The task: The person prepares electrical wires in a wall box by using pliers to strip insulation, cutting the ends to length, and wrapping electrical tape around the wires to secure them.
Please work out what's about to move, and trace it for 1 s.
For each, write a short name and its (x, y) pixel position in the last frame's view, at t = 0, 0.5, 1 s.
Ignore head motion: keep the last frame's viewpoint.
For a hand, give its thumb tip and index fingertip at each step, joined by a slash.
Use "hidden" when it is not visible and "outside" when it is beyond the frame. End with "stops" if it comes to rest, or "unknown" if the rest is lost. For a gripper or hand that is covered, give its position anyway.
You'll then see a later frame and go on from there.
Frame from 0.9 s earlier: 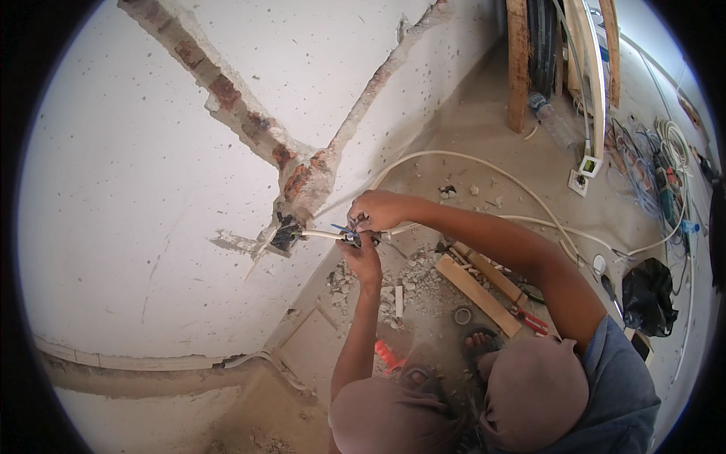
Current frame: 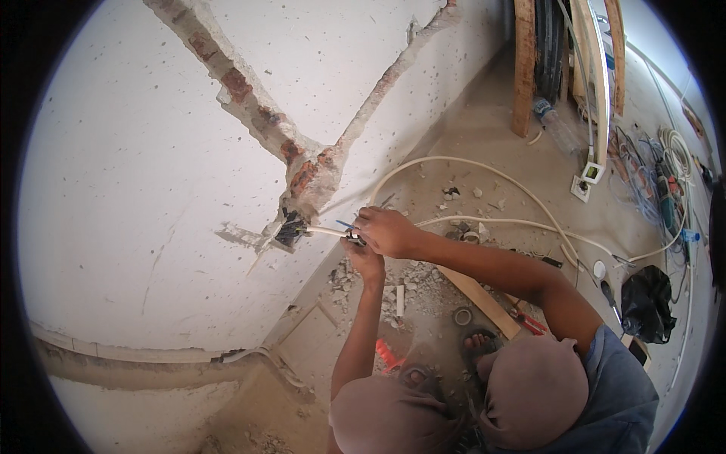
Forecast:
round white junction box with wires: (355, 236) (360, 234) (374, 224)
short black wire piece: (387, 201) (445, 153) hidden
left hand: (369, 231)/(357, 229) (375, 223)/(357, 225) (338, 311)/(339, 308)
right hand: (358, 236)/(359, 230) (408, 139)/(415, 164) unknown

